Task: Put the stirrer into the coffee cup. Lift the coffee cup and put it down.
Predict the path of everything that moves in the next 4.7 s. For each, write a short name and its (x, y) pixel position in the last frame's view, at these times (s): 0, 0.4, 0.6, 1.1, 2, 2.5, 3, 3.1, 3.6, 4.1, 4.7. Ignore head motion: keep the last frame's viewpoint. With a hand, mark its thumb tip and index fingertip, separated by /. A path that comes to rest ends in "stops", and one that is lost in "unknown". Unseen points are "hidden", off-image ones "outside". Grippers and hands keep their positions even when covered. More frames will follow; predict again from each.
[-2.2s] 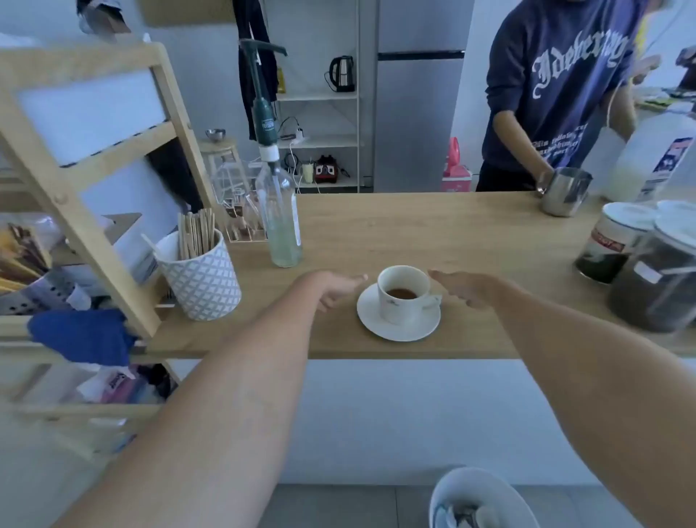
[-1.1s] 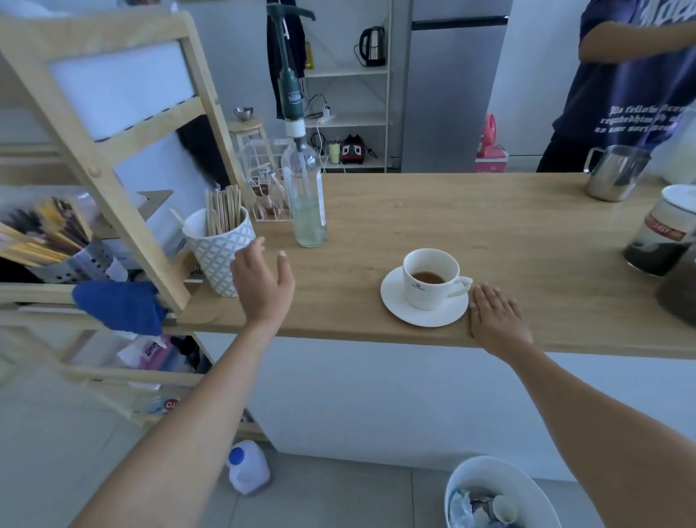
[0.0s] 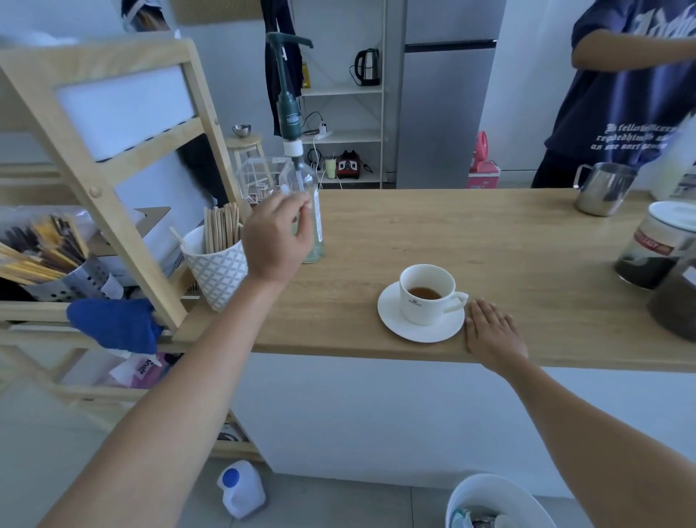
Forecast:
white coffee cup: (426, 295) (426, 295) (426, 295) (426, 295) (426, 295) (426, 295) (361, 280) (361, 279) (347, 225) (331, 123) (325, 94)
wooden stirrer: hidden (379, 285) (390, 304) (348, 302) stops
left hand: (306, 201)/(309, 199) (381, 303)/(385, 303) (399, 330)/(401, 326) (409, 307)/(388, 289) (355, 262)/(345, 280) (342, 260)/(330, 285) (325, 247)/(341, 265) (327, 248)/(343, 266) (306, 191)/(329, 210) (283, 78)/(309, 112) outside
right hand: (471, 317)/(475, 300) (471, 317)/(474, 300) (471, 317)/(474, 301) (489, 288)/(478, 300) (400, 276)/(406, 290) (387, 274)/(393, 289) (388, 259)/(380, 285) (386, 261)/(382, 286) (378, 204)/(372, 229) (367, 101)/(359, 127) (360, 72)/(350, 94)

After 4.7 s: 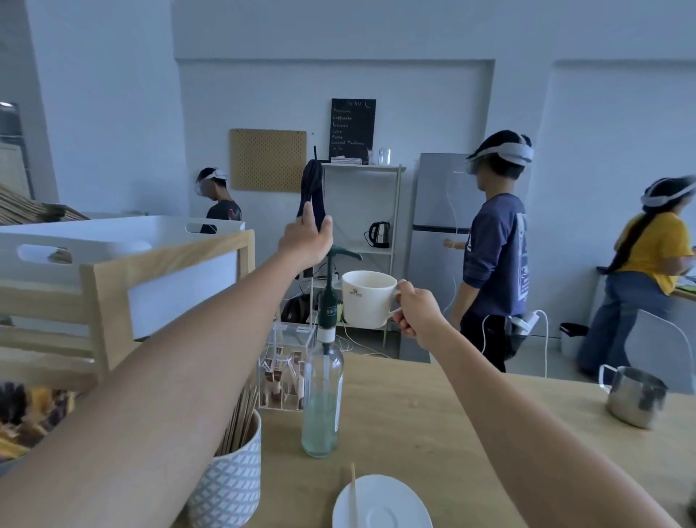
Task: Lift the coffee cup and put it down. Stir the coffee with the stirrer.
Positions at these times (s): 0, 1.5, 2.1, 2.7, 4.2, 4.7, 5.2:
white coffee cup: (369, 299) (362, 305) (367, 304) (368, 304) (390, 505) stops
left hand: (326, 214)/(301, 204) (359, 255)/(342, 256) (366, 229)/(346, 249) (322, 264)/(324, 286) (353, 431)/(372, 490) (328, 476)/(325, 509) (319, 523)/(312, 489)
right hand: (403, 285)/(393, 303) (397, 293)/(391, 308) (401, 292)/(394, 307) (405, 295)/(396, 310) (425, 490)/(423, 522) (420, 511)/(428, 502) outside

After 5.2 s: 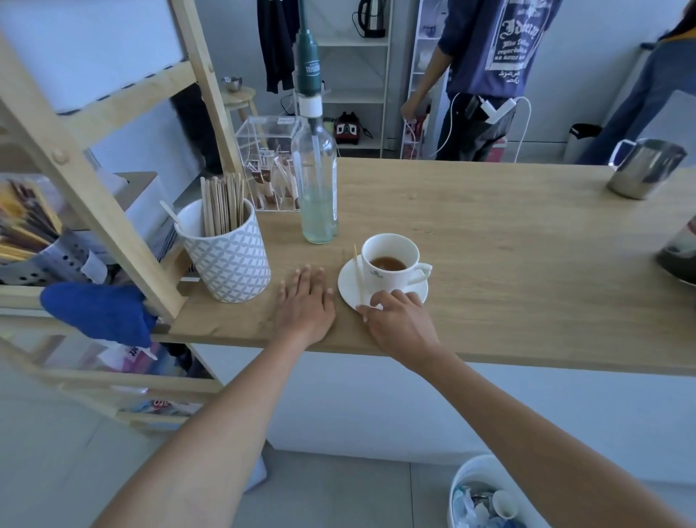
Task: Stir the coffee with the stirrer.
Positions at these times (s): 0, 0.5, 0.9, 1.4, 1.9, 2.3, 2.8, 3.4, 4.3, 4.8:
wooden stirrer: (360, 281) (380, 256) (397, 235) (386, 228) (384, 240) (381, 239) (390, 246) (401, 249) (437, 265) (481, 277)
left hand: (327, 286)/(318, 266) (327, 288)/(319, 267) (326, 288)/(318, 267) (327, 288)/(319, 267) (327, 288)/(319, 267) (327, 288)/(319, 267) (326, 288)/(319, 267) (327, 288)/(319, 267) (327, 288)/(318, 268) (363, 293)/(351, 262)
right hand: (371, 320)/(364, 315) (414, 218)/(407, 218) (425, 186)/(417, 194) (410, 183)/(400, 191) (409, 186)/(398, 193) (405, 185)/(396, 194) (408, 188)/(401, 198) (419, 197)/(412, 204) (491, 287)/(472, 286) (553, 339)/(541, 331)

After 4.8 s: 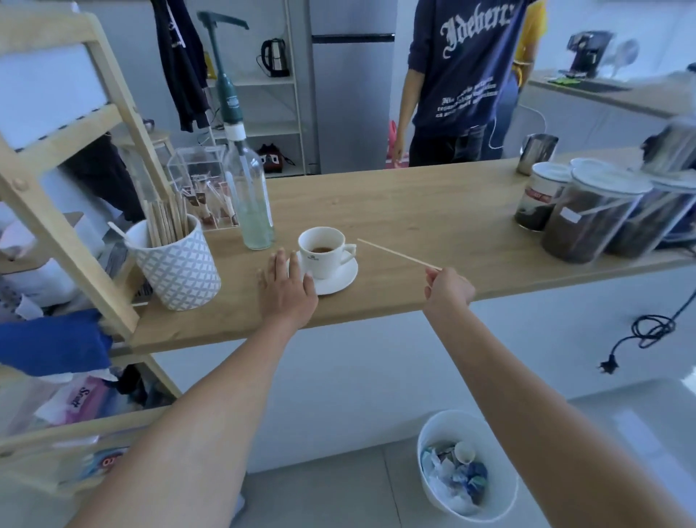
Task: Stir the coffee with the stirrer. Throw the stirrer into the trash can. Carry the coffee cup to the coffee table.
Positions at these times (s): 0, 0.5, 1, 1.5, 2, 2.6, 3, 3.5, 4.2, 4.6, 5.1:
white coffee cup: (322, 253) (322, 253) (322, 253) (322, 253) (322, 253) (322, 253) (322, 253) (324, 249) (501, 264) outside outside
white saucer: (328, 278) (328, 278) (328, 278) (328, 278) (328, 278) (328, 278) (328, 278) (323, 272) (489, 290) outside outside
wooden stirrer: (399, 255) (571, 333) (549, 402) hidden hidden hidden hidden hidden hidden hidden hidden
left hand: (304, 273)/(290, 252) (448, 313)/(436, 284) (447, 322)/(431, 293) (448, 322)/(432, 292) (390, 307)/(375, 280) (289, 268)/(256, 265) (302, 224)/(295, 253) (311, 239)/(298, 257) (487, 249)/(465, 267) outside outside
right hand: (446, 275)/(436, 270) (653, 368)/(621, 359) (577, 392)/(570, 389) (555, 382)/(544, 382) (429, 306)/(443, 280) (358, 252)/(373, 253) (349, 232)/(354, 254) (345, 244)/(352, 258) (530, 272)/(526, 284) outside outside

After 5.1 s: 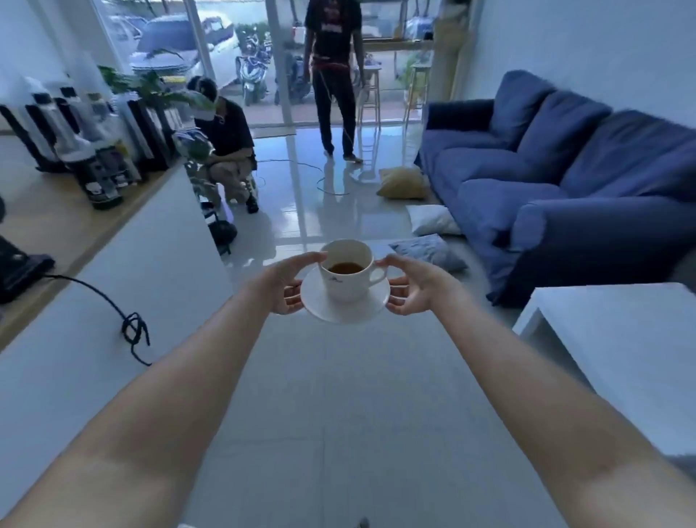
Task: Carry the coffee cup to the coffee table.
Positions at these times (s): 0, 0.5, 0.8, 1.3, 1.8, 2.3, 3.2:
white coffee cup: (347, 270) (507, 226) (574, 223) (669, 225) outside outside outside
white saucer: (346, 298) (494, 251) (555, 248) (647, 249) (694, 244) outside outside
left hand: (331, 254)/(315, 280) (498, 208)/(476, 229) (570, 205)/(542, 221) (669, 207)/(631, 222) outside/(687, 215) outside outside
right hand: (371, 267)/(373, 283) (532, 226)/(525, 245) (602, 224)/(591, 245) outside/(689, 245) outside outside outside

